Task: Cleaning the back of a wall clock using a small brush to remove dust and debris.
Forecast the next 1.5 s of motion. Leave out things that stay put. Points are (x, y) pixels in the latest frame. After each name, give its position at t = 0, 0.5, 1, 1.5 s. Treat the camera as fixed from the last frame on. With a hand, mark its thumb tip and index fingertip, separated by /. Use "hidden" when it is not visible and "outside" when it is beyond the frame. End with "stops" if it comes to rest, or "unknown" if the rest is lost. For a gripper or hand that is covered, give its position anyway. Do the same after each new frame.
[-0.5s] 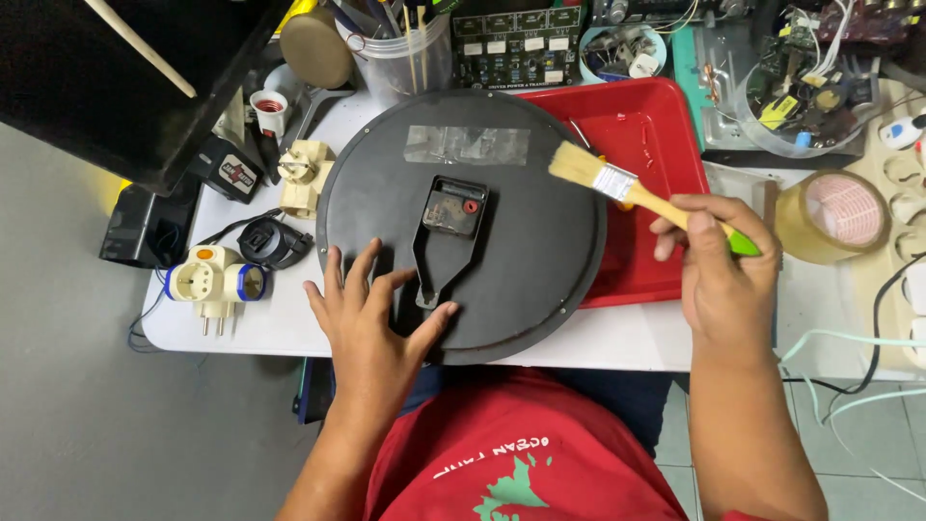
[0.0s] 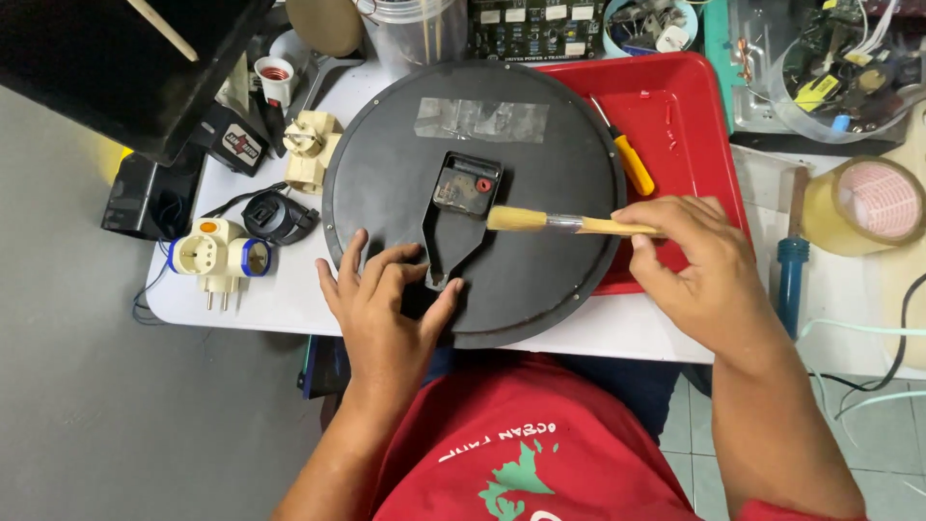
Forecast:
small wooden-handled paintbrush: (596, 226) (538, 251) (539, 281) (571, 203)
left hand: (456, 283)/(419, 284) (423, 294)/(426, 278) (418, 287)/(427, 283) (435, 291)/(426, 284)
right hand: (639, 240)/(621, 216) (540, 249)/(549, 247) (549, 275)/(570, 276) (573, 207)/(588, 205)

